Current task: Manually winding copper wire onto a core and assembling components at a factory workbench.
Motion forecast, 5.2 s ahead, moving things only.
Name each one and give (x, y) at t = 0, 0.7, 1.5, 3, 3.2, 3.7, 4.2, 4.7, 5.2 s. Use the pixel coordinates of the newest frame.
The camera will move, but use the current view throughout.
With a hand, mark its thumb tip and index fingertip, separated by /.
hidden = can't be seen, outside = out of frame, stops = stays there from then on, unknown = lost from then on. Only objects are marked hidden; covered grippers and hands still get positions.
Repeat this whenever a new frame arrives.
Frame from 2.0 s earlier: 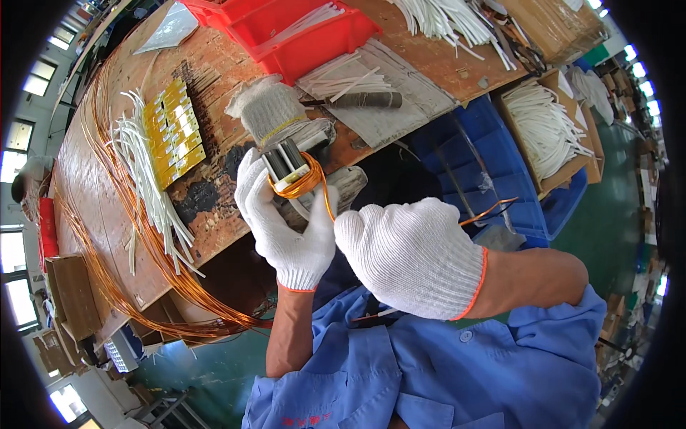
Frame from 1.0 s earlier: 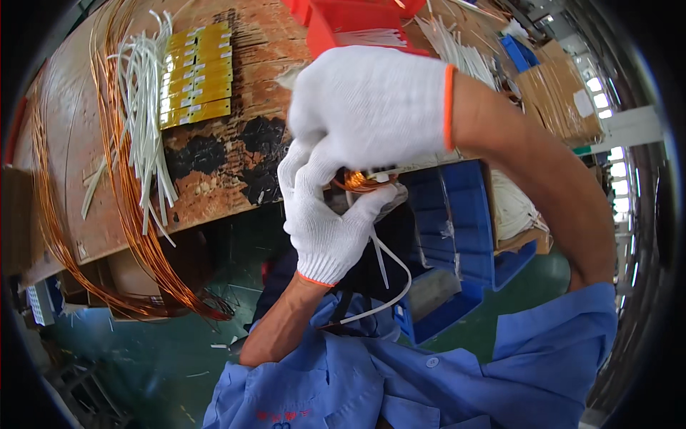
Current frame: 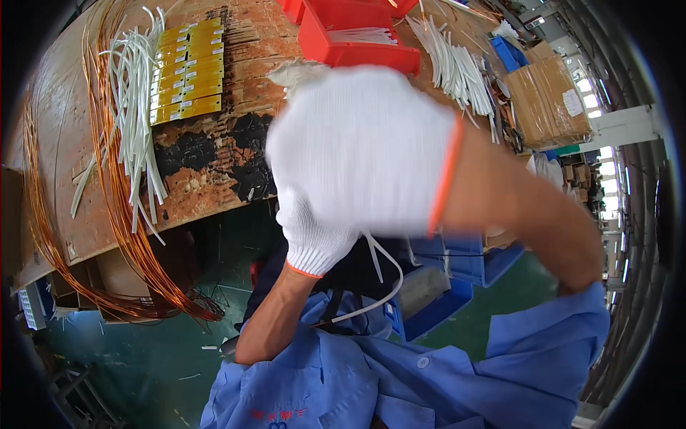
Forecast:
copper winding wire: hidden hidden (340, 168) (356, 178) (343, 184) (340, 201) (453, 239) (493, 331) (497, 345)
white insulating sleeve: hidden hidden hidden hidden hidden (469, 96) (512, 289) (510, 343) (500, 357)
left hand: (369, 185)/(325, 140) (373, 196)/(332, 153) (370, 185)/(340, 145) (405, 297)/(434, 280) (410, 308)/(416, 301) (416, 303)/(422, 297) (472, 292)/(478, 290) (493, 330)/(488, 324) (498, 342)/(489, 341)
right hand: (311, 185)/(320, 162) (319, 189)/(328, 173) (328, 139)/(344, 136) (442, 310)/(417, 337) (441, 294)/(424, 290) (454, 116)/(468, 110) (539, 288)/(534, 282) (481, 338)/(487, 331) (482, 355)/(483, 352)

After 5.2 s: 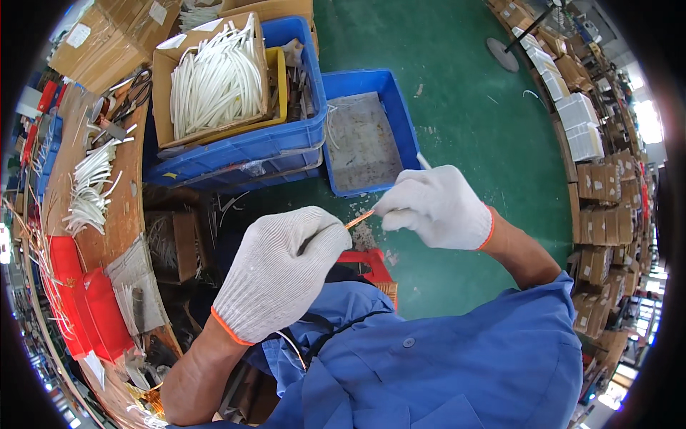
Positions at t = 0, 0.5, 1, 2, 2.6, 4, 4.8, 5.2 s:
copper winding wire: (357, 221) (362, 227) (364, 229) (362, 231) (364, 235) (373, 234) stops
white insulating sleeve: (423, 163) (388, 217) (384, 221) (380, 223) (392, 220) (384, 230) (411, 223) (383, 231)
left hand: (339, 235)/(338, 241) (343, 240)/(342, 246) (347, 243)/(344, 246) (347, 247)/(341, 242) (346, 250)/(342, 243) (359, 247)/(353, 241) (361, 243)/(357, 238) (361, 243)/(357, 237)
right hand: (386, 225)/(385, 214) (375, 233)/(369, 207) (378, 231)/(369, 208) (373, 247)/(367, 220) (378, 243)/(374, 221) (376, 253)/(375, 231) (387, 243)/(380, 234) (382, 240)/(376, 220)

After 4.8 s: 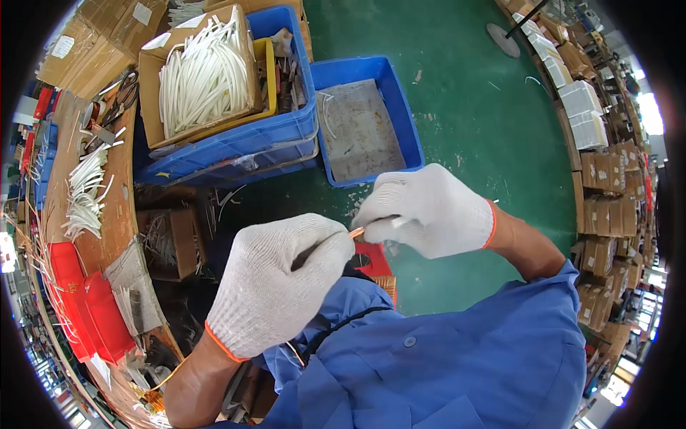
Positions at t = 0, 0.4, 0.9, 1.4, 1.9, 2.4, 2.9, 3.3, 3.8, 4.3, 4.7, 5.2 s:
copper winding wire: (356, 233) (356, 233) (344, 223) (341, 216) (342, 219) (345, 223) stops
white insulating sleeve: (399, 222) (370, 230) (383, 211) (365, 202) (362, 220) (495, 199) (493, 197) (490, 198) (417, 151) (402, 160) hidden hidden
left hand: (341, 248)/(339, 241) (341, 247)/(339, 239) (329, 234)/(330, 233) (328, 230)/(331, 231) (328, 231)/(330, 231) (332, 234)/(333, 234) (333, 234)/(333, 232) (335, 238)/(333, 218) (339, 233)/(337, 231) (342, 232)/(342, 243) stops
right hand: (373, 245)/(364, 235) (369, 240)/(362, 219) (375, 238)/(367, 221) (361, 222)/(357, 193) (362, 234)/(359, 208) (361, 231)/(354, 216) (365, 230)/(351, 215) (363, 235)/(348, 213) (363, 228)/(349, 213) (364, 230)/(350, 218) (365, 234)/(346, 218) (361, 234)/(345, 216)

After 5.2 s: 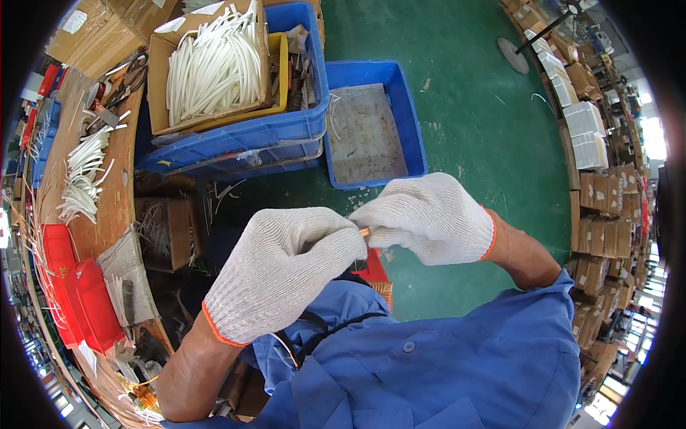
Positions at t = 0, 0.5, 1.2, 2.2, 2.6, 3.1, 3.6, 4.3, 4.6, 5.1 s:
copper winding wire: (363, 232) (363, 231) (363, 228) (151, 384) (182, 357) stops
white insulating sleeve: hidden hidden hidden (405, 191) (396, 224) (386, 236) (378, 236) stops
left hand: (358, 238)/(357, 251) (357, 238)/(356, 254) (355, 241)/(350, 239) (355, 254)/(351, 255) (355, 257)/(353, 249) (349, 251)/(347, 243) stops
right hand: (374, 243)/(360, 224) (373, 240)/(360, 222) (371, 240)/(358, 220) (374, 255)/(368, 245) (369, 245)/(368, 241) (380, 259)/(368, 235) (391, 256)/(366, 245) (378, 253)/(359, 228) (387, 258)/(364, 242) (372, 251)/(361, 234)

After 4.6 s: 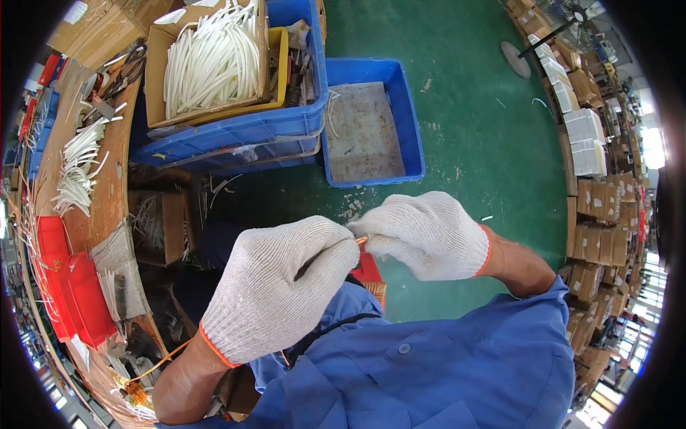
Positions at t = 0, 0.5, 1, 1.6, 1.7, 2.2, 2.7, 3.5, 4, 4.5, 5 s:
copper winding wire: (168, 357) (167, 358) (172, 351) (155, 370) (336, 261) (192, 352) (175, 361) (171, 352) (138, 397) (149, 376) (169, 363)
white insulating sleeve: (373, 237) (372, 235) (369, 237) (378, 254) (372, 248) (354, 271) (326, 269) (246, 277) (208, 317) (196, 357) (165, 371)
left hand: (348, 254)/(344, 249) (346, 254)/(343, 248) (348, 252)/(343, 223) (346, 266)/(337, 227) (307, 284)/(308, 270) (309, 303)/(304, 303) (287, 302)/(286, 298) (160, 365)/(158, 356) (181, 356)/(173, 340) (208, 363)/(189, 363) (137, 374)/(150, 353)
right hand: (382, 261)/(358, 245) (366, 254)/(356, 236) (374, 249)/(346, 218) (371, 261)/(355, 254) (363, 257)/(354, 249) (350, 292)/(355, 275) (333, 277)/(330, 272) (212, 332)/(211, 330) (301, 242)/(292, 235) (350, 268)/(346, 266) (377, 288)/(375, 288)

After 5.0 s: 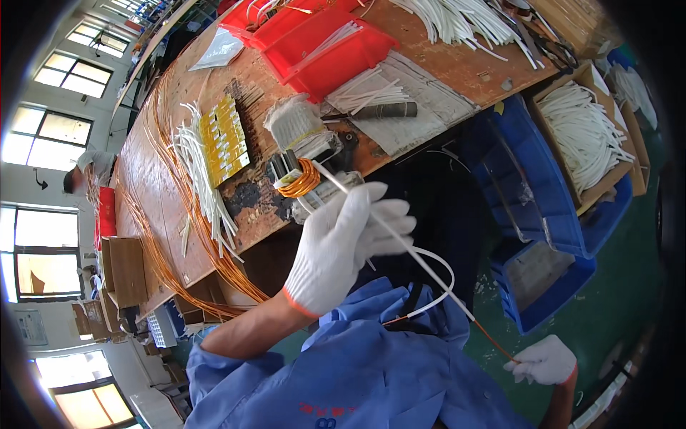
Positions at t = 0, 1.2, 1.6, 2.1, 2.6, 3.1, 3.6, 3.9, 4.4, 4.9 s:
copper winding wire: (301, 182) (308, 178) (316, 181) (309, 184) (317, 180) (310, 184) stops
white insulating sleeve: (394, 234) (312, 175) (324, 176) (321, 182) (327, 180) (333, 171) (332, 174) (331, 181) (329, 181) (299, 197)
white insulating sleeve: (443, 262) (339, 257) (381, 156) (363, 176) stops
white cable tie: (342, 232) (342, 232) (342, 232) (342, 232) (320, 203) (303, 188) (301, 188) (309, 185) (311, 192) (296, 183)
left hand: (367, 190)/(390, 195) (294, 199)/(282, 148) (308, 203)/(288, 144) (313, 205)/(291, 147) (314, 204)/(295, 142) (312, 206)/(295, 141) (312, 205)/(293, 141) (314, 208)/(295, 142) (318, 203)/(294, 141) (313, 206)/(294, 143)
right hand: (512, 371)/(509, 368) (381, 294)/(377, 286) (427, 148)/(425, 133) (326, 178)/(320, 157) (315, 234)/(320, 229) (297, 217)/(313, 220) (298, 210)/(311, 219) (304, 207)/(316, 213) (305, 218)/(323, 219) (290, 204)/(310, 199)

